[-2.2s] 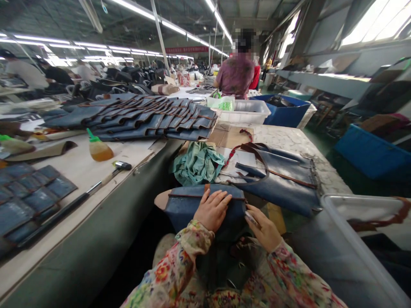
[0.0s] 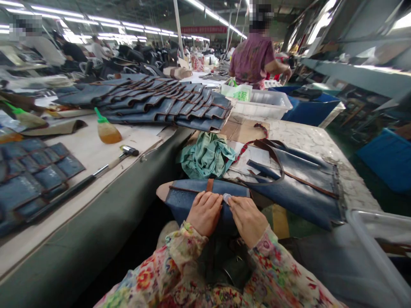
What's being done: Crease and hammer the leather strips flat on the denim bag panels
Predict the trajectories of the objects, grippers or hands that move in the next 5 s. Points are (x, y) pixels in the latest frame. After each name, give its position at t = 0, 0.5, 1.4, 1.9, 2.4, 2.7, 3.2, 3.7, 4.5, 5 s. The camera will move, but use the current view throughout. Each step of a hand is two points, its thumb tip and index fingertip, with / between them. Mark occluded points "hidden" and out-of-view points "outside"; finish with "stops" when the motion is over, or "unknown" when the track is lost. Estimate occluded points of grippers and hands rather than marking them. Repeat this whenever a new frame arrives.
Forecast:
small pale creasing tool: (228, 199) (214, 198) (219, 199) (216, 199) (215, 195) (216, 196) (204, 195) (188, 192) (191, 193) (205, 197)
left hand: (220, 206)/(225, 197) (201, 206)/(205, 193) (208, 203)/(212, 198) (208, 208)/(214, 201) (210, 208)/(214, 200) (202, 208)/(206, 196) (196, 207)/(199, 195) (181, 203)/(184, 192) (177, 200)/(179, 190) (185, 204)/(188, 194)
right hand: (232, 209)/(224, 199) (218, 206)/(213, 198) (223, 203)/(216, 198) (222, 204)/(215, 197) (220, 201)/(214, 193) (223, 201)/(215, 195) (208, 200)/(201, 197) (191, 198)/(184, 194) (196, 198)/(188, 195) (212, 203)/(203, 199)

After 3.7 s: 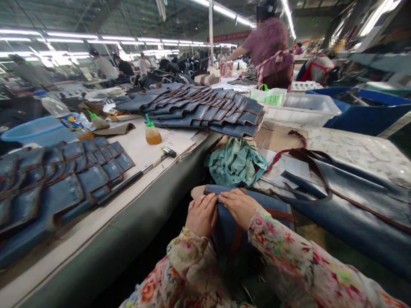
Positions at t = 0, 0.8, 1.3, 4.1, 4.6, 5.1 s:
blue denim bag panel with brown strips: (241, 225) (245, 229) (245, 231) (249, 226) (251, 224) (252, 224)
small black-handled hammer: (143, 173) (143, 173) (143, 173) (205, 213) (215, 222) (219, 224)
small pale creasing tool: (222, 198) (225, 199) (240, 206) (280, 226) (281, 228) (283, 229)
left hand: (215, 208)/(218, 197) (212, 204)/(213, 194) (220, 210)/(222, 199) (199, 241)/(195, 230) (207, 247)/(205, 235) (203, 246)/(203, 236)
right hand: (226, 205)/(217, 199) (230, 205)/(222, 200) (247, 214)/(237, 207) (288, 240)/(275, 224) (291, 243)/(278, 226) (292, 242)/(278, 226)

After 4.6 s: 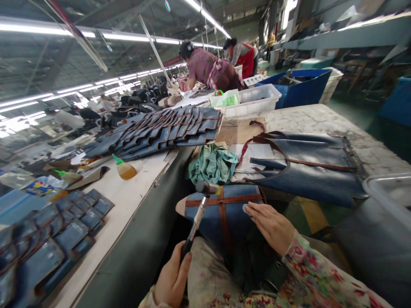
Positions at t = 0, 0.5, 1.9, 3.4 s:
small black-handled hammer: (195, 227) (200, 227) (176, 229) (118, 209)
small pale creasing tool: (247, 209) (248, 209) (251, 215) (197, 214)
left hand: (190, 252)/(190, 242) (189, 253)/(191, 244) (169, 250)/(171, 242) (188, 208)/(192, 203)
right hand: (256, 217)/(244, 208) (256, 217)/(245, 208) (259, 225)/(248, 215) (204, 213)/(200, 208)

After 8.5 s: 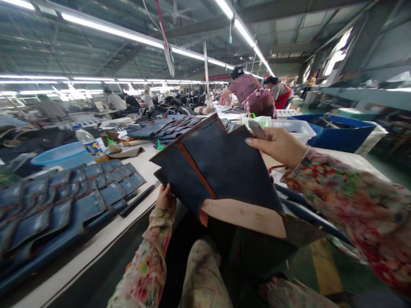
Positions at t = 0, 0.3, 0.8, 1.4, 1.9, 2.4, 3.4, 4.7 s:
blue denim bag panel with brown strips: (215, 175) (251, 213) (246, 230) (244, 226) (244, 228) (242, 225) (241, 222) (243, 230)
small pale creasing tool: (258, 131) (273, 173) (283, 207) (295, 247) (298, 245) (294, 215) (273, 218) (250, 214)
left hand: (172, 182)/(170, 177) (208, 204)/(213, 203) (214, 197)/(213, 189) (262, 223)/(270, 213) (256, 223)/(264, 218) (276, 227)/(281, 221) (267, 224)/(270, 216) (240, 218)/(240, 207)
right hand: (246, 143)/(250, 148) (276, 182)/(278, 185) unknown

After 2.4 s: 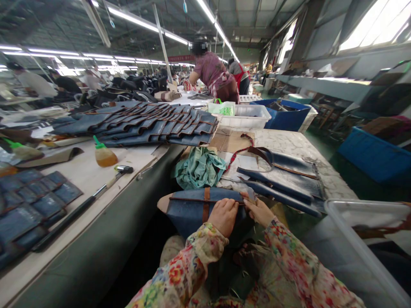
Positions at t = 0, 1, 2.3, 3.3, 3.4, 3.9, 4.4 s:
small pale creasing tool: (251, 196) (233, 204) (211, 205) (208, 206) (207, 204) (210, 202) (211, 205)
left hand: (236, 212)/(240, 205) (227, 211)/(230, 203) (201, 213)/(201, 200) (203, 213)/(206, 206) (203, 213)/(207, 206) (206, 214)/(208, 206) (195, 213)/(198, 204)
right hand: (244, 199)/(241, 195) (239, 212)/(232, 204) (215, 210)/(210, 206) (213, 209)/(207, 204) (212, 209)/(206, 204) (214, 207)/(208, 201) (217, 209)/(210, 206)

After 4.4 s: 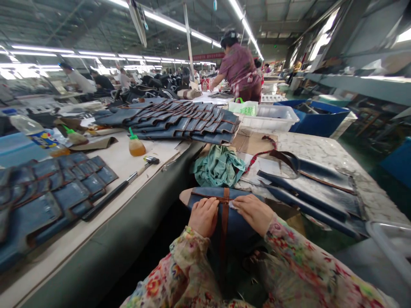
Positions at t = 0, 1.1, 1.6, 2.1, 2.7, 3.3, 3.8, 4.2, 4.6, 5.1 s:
blue denim bag panel with brown strips: (225, 220) (219, 216) (224, 219) (224, 220) (226, 220) (227, 217) (228, 215) (229, 215) stops
small black-handled hammer: (127, 181) (127, 181) (127, 181) (127, 181) (126, 183) (193, 211) (202, 218) (211, 225) (233, 222) (242, 226)
small pale creasing tool: (233, 204) (194, 195) (202, 197) (230, 204) (244, 209) (249, 214) (253, 217) (255, 221) (256, 222) hidden
left hand: (216, 210)/(219, 202) (191, 204)/(191, 196) (196, 204)/(195, 194) (191, 201)/(192, 194) (123, 190)/(116, 190) (187, 224)/(187, 233) (193, 232)/(192, 235) (200, 237)/(200, 239) (224, 234)/(222, 239) (232, 233)/(228, 236)
right hand: (240, 209)/(231, 205) (197, 198)/(194, 199) (206, 199)/(201, 199) (237, 210)/(229, 204) (250, 218)/(241, 209) (256, 224)/(247, 214) (260, 227)/(251, 215) (265, 232)/(254, 218) (267, 235)/(255, 220) (267, 235)/(255, 221)

